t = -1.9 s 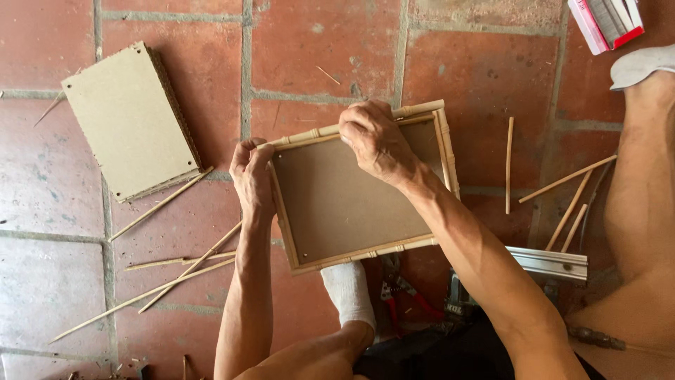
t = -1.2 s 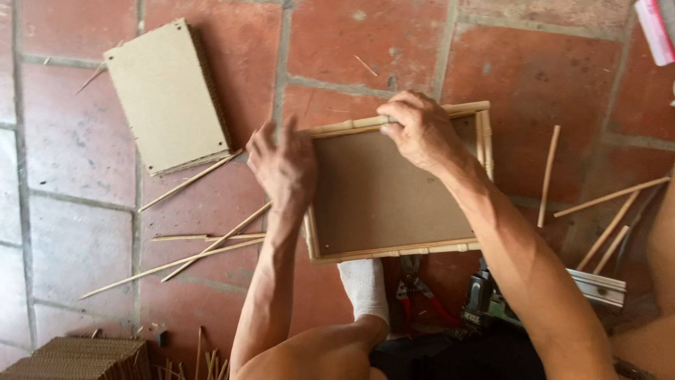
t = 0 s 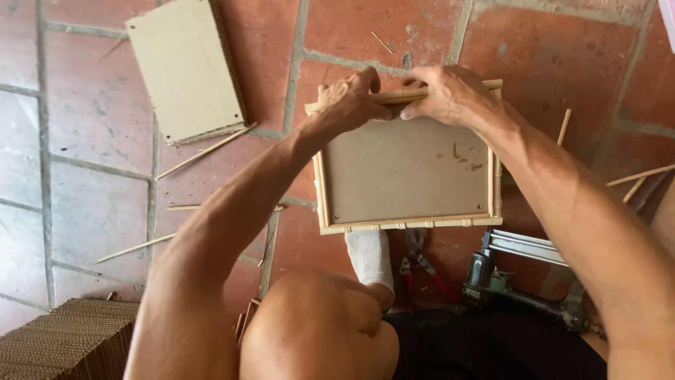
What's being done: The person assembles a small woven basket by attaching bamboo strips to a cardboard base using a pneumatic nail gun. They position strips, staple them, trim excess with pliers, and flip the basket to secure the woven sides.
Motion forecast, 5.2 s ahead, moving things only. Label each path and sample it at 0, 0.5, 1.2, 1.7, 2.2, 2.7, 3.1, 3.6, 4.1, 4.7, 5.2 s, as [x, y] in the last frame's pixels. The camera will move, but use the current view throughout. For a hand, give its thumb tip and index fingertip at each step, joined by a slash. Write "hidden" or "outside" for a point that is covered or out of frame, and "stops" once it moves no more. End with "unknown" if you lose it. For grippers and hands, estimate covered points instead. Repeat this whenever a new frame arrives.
pneumatic nail gun: [512, 280] [512, 280] [512, 280] [512, 280] [518, 280] [624, 247] [540, 156] [529, 158] [495, 153] [452, 153] [448, 150]
left hand: [391, 117]/[378, 94] [396, 107]/[403, 78] [391, 104]/[409, 90] [431, 107]/[460, 90] [443, 101]/[458, 92] [438, 102]/[456, 93] [440, 103]/[458, 87] [435, 100]/[453, 90] [403, 88]/[421, 57] [375, 105]/[381, 92] [374, 110]/[384, 94]
right hand: [404, 111]/[407, 89] [413, 80]/[415, 75] [457, 79]/[456, 74] [471, 89]/[467, 83] [513, 295]/[513, 259] [579, 268]/[612, 235] [521, 166]/[529, 144] [507, 169]/[520, 149] [506, 164]/[499, 155] [449, 166]/[461, 147] [452, 163]/[464, 155]

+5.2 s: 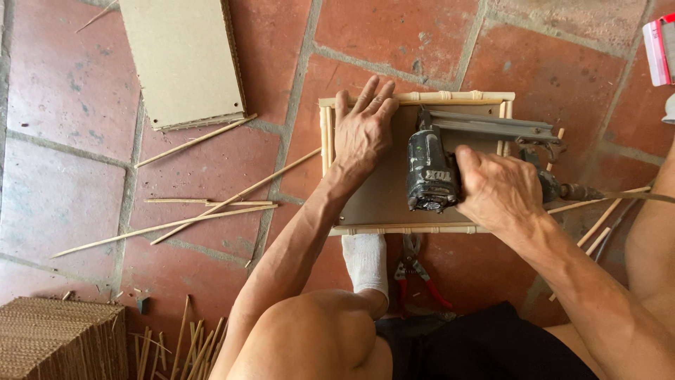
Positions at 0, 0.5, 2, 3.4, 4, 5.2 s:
woven rattan basket with cardboard base: [417, 164] [416, 161] [415, 156] [428, 138] [409, 118] [425, 149]
pneumatic nail gun: [464, 161] [451, 161] [390, 156] [511, 281] [517, 282] [517, 282]
thin bamboo edging strip: [413, 103] [414, 99] [412, 101] [445, 63] hidden hidden
left hand: [382, 115]/[393, 101] [356, 111]/[354, 99] [336, 101]/[338, 98] [358, 147]/[349, 120] [406, 228]/[421, 205] [341, 174]/[352, 175]
right hand: [455, 174]/[468, 166] [445, 171]/[457, 155] [400, 167]/[405, 151] [473, 287]/[486, 260] [484, 234]/[493, 220] [493, 174]/[505, 159]

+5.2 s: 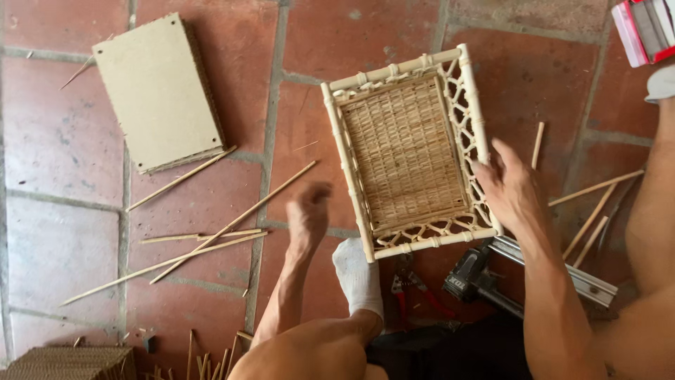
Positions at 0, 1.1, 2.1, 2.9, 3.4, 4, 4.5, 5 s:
woven rattan basket with cardboard base: [407, 154] [402, 153] [434, 183] [432, 178] [435, 179] [439, 186] stops
pneumatic nail gun: [501, 277] [501, 277] [501, 277] [508, 286] [546, 334] [404, 183] [399, 180] [396, 181]
left hand: [325, 190]/[336, 189] [429, 104]/[444, 104] [332, 142]/[337, 129] [329, 134]/[329, 126] [325, 135]/[328, 128] [340, 144]/[334, 139] [339, 142]/[333, 136] [317, 151]/[327, 128]
right hand: [476, 172]/[488, 155] [465, 146]/[478, 126] [353, 134]/[364, 141] [476, 303]/[491, 270] [538, 328]/[539, 290] [394, 194]/[397, 179] [393, 184]/[394, 169] [390, 189]/[390, 174]

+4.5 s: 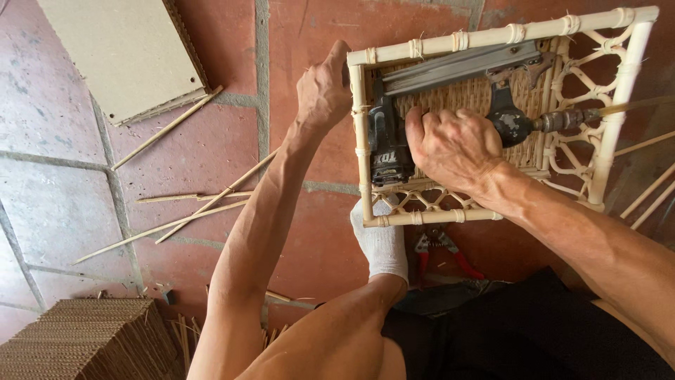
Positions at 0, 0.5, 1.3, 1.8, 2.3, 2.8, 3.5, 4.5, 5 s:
woven rattan basket with cardboard base: [485, 121] [481, 125] [478, 130] [478, 126] [478, 124] [506, 108] outside outside outside
pneumatic nail gun: [432, 118] [429, 120] [428, 126] [430, 123] [663, 259] [589, 233] [595, 273] stops
left hand: [353, 68]/[346, 60] [325, 81]/[337, 49] [337, 78]/[342, 40] [345, 71]/[344, 35] [363, 167]/[343, 131] [347, 184]/[334, 129] [417, 216]/[417, 147] [439, 211]/[474, 105] [447, 219]/[494, 152]
right hand: [424, 125]/[426, 104] [420, 130]/[421, 110] [419, 128]/[423, 111] [421, 130]/[420, 109] [620, 254]/[653, 221] [560, 242]/[578, 219] outside outside outside

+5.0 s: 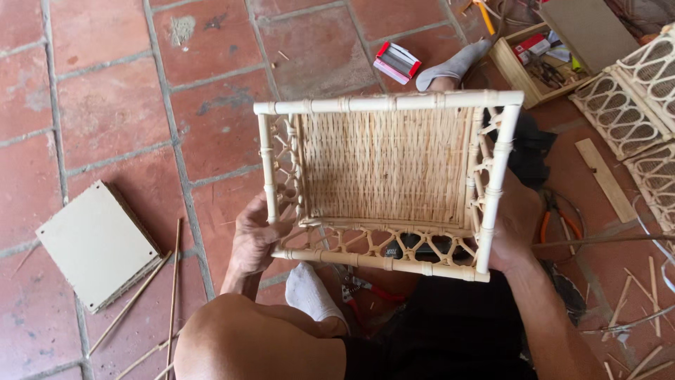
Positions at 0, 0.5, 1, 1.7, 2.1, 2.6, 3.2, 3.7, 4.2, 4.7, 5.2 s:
woven rattan basket with cardboard base: [385, 179] [409, 195] outside outside outside outside hidden hidden hidden hidden hidden
open rattan basket frame: hidden outside outside outside outside outside [661, 77] [285, 180] [289, 189] [286, 189] [287, 182]
left hand: [287, 227]/[282, 189] [316, 174]/[343, 126] [616, 116]/[604, 74] outside outside [625, 140]/[615, 116] [317, 150]/[334, 142] [252, 227]/[255, 221] [267, 245]/[251, 233] [304, 372]/[305, 333] outside
right hand: [489, 196]/[485, 181] [518, 236]/[530, 215] outside outside outside outside outside [319, 239]/[316, 225] [338, 195]/[339, 190] [335, 194]/[336, 188] [336, 189]/[337, 182]

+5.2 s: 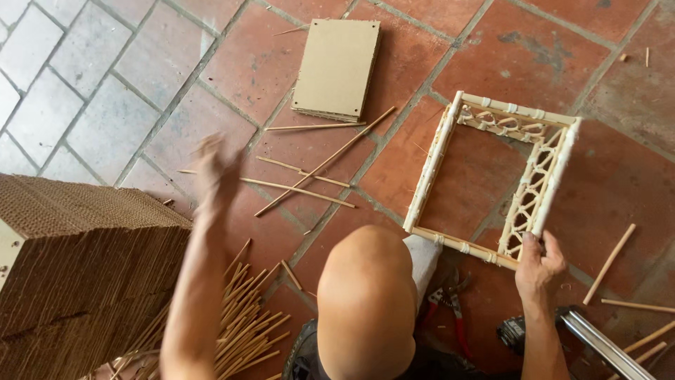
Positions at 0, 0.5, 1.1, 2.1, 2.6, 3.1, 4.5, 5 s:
open rattan basket frame: [491, 179] [493, 201] [482, 195] [488, 187] [473, 167] [481, 161] [473, 205] [473, 203]
cardboard base panel with corner holes: [335, 68] [349, 67] [353, 67] [506, 185] [481, 172] [496, 174] [486, 203] [489, 202]
left hand: [239, 153]/[215, 138] [345, 117]/[312, 106] [381, 94]/[375, 75] [431, 182]/[423, 166] [435, 172]/[423, 148] [442, 172]/[432, 141] [429, 208]/[428, 175] [424, 208]/[426, 175]
right hand: [527, 235]/[534, 230] [529, 254]/[539, 248] [526, 256]/[536, 252] [538, 240]/[557, 215] unknown

